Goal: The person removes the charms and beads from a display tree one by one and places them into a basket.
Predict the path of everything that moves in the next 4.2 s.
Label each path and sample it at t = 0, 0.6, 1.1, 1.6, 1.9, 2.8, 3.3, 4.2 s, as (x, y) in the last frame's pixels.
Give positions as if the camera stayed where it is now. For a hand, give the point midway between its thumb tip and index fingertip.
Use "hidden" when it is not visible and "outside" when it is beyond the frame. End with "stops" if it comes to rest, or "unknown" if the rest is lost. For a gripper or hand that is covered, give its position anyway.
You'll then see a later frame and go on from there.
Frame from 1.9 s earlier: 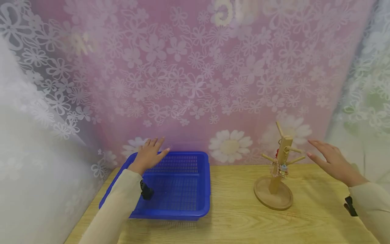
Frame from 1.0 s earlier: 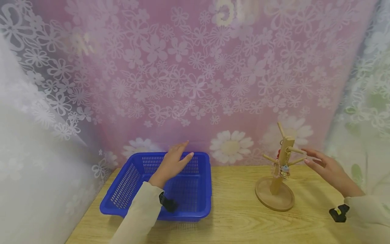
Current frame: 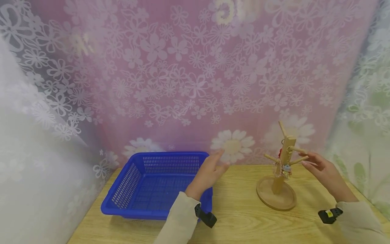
left hand: (231, 155) (255, 162) (266, 171) (274, 171) (276, 174) (285, 173) (286, 174) (284, 167)

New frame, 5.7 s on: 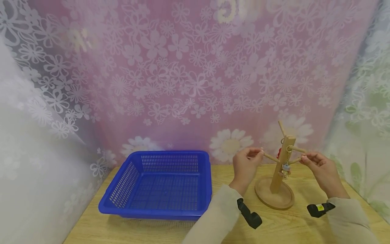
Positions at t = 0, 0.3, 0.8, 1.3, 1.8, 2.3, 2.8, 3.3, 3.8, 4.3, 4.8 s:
pink beaded bracelet: (261, 157) (257, 153) (243, 150) (229, 149) (212, 146) (194, 149) (183, 153) (176, 160) (172, 168) (171, 178) (170, 181)
left hand: (267, 151) (262, 147) (248, 143) (234, 143) (216, 141) (197, 144) (185, 148) (179, 155) (174, 162) (175, 171) (174, 173)

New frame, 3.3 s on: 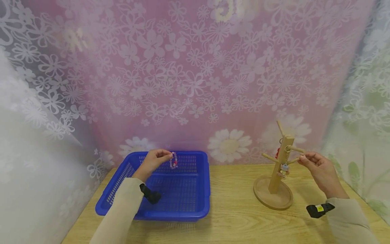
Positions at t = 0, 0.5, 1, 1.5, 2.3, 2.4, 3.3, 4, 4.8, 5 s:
pink beaded bracelet: (174, 161) (170, 168) (169, 179) (168, 181) (168, 185) stops
left hand: (177, 155) (172, 163) (173, 172) (172, 174) (172, 174) (172, 173) (185, 163) (202, 158) (226, 161) (234, 166)

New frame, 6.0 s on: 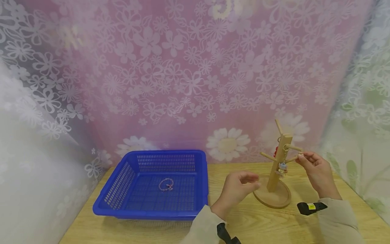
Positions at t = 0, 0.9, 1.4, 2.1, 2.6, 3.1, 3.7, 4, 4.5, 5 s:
left hand: (264, 180) (278, 184) (279, 181) (281, 178) (283, 171) (284, 168) (283, 171) (283, 172) (282, 172) (285, 168)

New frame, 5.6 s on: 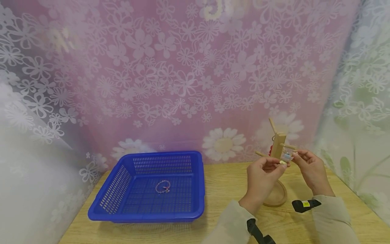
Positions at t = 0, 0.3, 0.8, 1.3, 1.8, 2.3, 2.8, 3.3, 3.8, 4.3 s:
blue and cream charm keychain: (286, 157) (290, 156) (290, 153) (285, 149) (258, 149) (232, 147) (210, 149) (197, 154) (185, 157) (177, 161)
wooden display tree: (273, 167) (273, 168) (273, 168) (273, 168) (271, 168) (270, 169) (270, 171) (268, 171) (263, 173) (257, 174)
left hand: (287, 163) (290, 161) (291, 158) (285, 154) (259, 155) (234, 152) (214, 153) (199, 158) (188, 161) (179, 164)
right hand: (296, 154) (297, 154) (297, 154) (296, 154) (296, 156) (296, 159) (297, 163) (295, 166) (290, 172) (286, 174)

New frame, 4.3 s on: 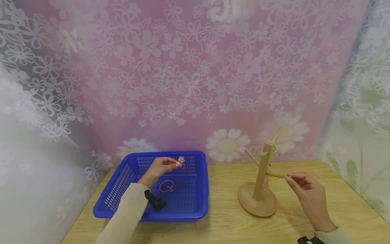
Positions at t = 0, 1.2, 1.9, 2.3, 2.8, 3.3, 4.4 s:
blue and cream charm keychain: (181, 161) (173, 177) (170, 185) stops
left hand: (183, 164) (174, 172) (174, 174) (177, 171) (186, 170) (198, 170) (228, 169)
right hand: (291, 176) (284, 131) (281, 130) (283, 131) (287, 133) stops

